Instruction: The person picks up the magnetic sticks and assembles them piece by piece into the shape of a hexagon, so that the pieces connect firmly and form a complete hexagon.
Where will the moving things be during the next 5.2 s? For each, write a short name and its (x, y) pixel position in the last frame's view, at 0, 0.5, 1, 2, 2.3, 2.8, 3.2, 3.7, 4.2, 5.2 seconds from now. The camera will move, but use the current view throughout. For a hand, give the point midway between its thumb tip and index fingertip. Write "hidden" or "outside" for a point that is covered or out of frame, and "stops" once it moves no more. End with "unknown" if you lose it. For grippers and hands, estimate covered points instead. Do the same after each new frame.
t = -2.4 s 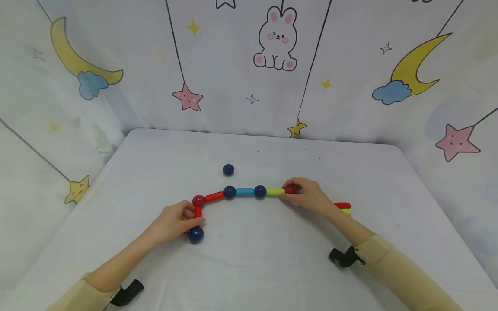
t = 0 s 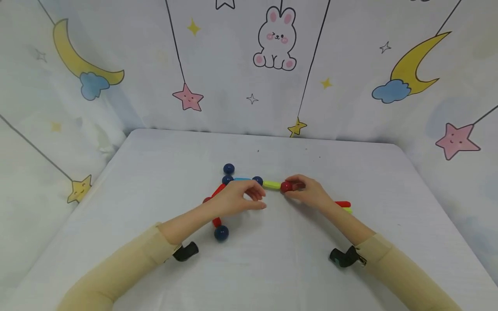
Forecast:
chain of magnetic sticks and balls: (228, 181) (228, 181) (229, 181) (227, 181) (222, 182) (214, 183) (203, 185) (192, 188) stops
red magnetic stick: (342, 204) (340, 203) (339, 203) (298, 192) (295, 191) (287, 191) (277, 193) (267, 194) stops
dark blue magnetic ball: (229, 169) (229, 169) (229, 169) (229, 169) (229, 169) (229, 169) (229, 169) (229, 169) (231, 170) (283, 193)
left hand: (265, 202) (291, 186) (292, 189) (290, 190) (288, 191) (284, 192) (273, 195) (263, 196) stops
right hand: (288, 188) (312, 188) (340, 202) (301, 195) (296, 193) (293, 188) (273, 171) (243, 166) (231, 170) (281, 194)

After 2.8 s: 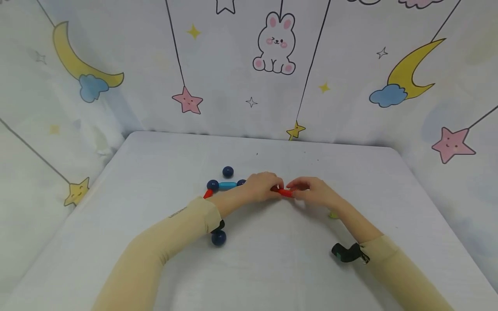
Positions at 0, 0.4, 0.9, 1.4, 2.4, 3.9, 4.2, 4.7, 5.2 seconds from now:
chain of magnetic sticks and balls: (213, 186) (202, 188) (191, 190) (191, 190) (192, 190) (195, 190) (198, 188) stops
red magnetic stick: (286, 194) (276, 196) (266, 197) (266, 198) (268, 195) (273, 194) (276, 193) (276, 194) (272, 191)
dark blue magnetic ball: (228, 172) (228, 172) (228, 172) (231, 172) (282, 196) (284, 198) stops
yellow-green magnetic stick: (334, 215) (334, 215) (334, 215) (334, 215) hidden (332, 212) (307, 206) (299, 204) (298, 204)
left hand: (283, 195) (273, 197) (262, 198) (262, 199) (263, 197) (283, 198) (286, 197) (284, 196) (261, 219)
right hand: (292, 190) (273, 174) (242, 169) (230, 172) (280, 197) (330, 216) (305, 210) (297, 207) (297, 207)

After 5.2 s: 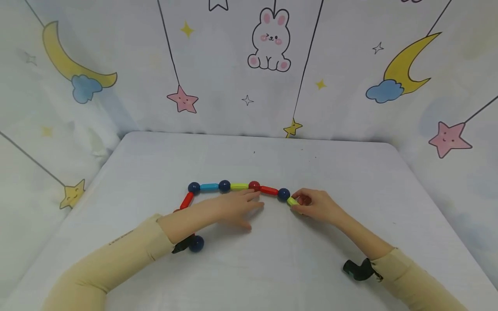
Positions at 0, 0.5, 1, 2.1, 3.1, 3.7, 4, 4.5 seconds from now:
chain of magnetic sticks and balls: (195, 187) (194, 188) (196, 194) (209, 206) (212, 212) (223, 203) stops
dark blue magnetic ball: (284, 194) (284, 194) (283, 192) hidden hidden (287, 205) stops
yellow-green magnetic stick: (293, 202) (293, 202) (289, 206) (273, 218) (268, 227) (277, 227) (280, 223) (281, 220)
left hand: (258, 218) (200, 251) (237, 242) (260, 240) (244, 191) (251, 182) (250, 178) (245, 181)
right hand: (295, 205) (294, 204) (289, 199) (277, 218) (259, 239) (271, 241) (270, 229) (273, 184)

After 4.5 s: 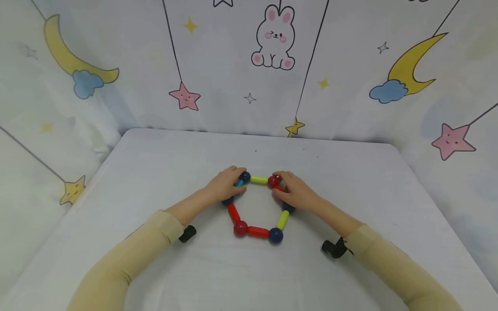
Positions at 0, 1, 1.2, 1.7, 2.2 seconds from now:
chain of magnetic sticks and balls: (228, 201) (234, 202) (235, 201) (235, 202) (241, 188)
left hand: (247, 180) (249, 179) (251, 177) (252, 177) (251, 227)
right hand: (275, 184) (286, 186) (286, 186) (286, 187) (286, 227)

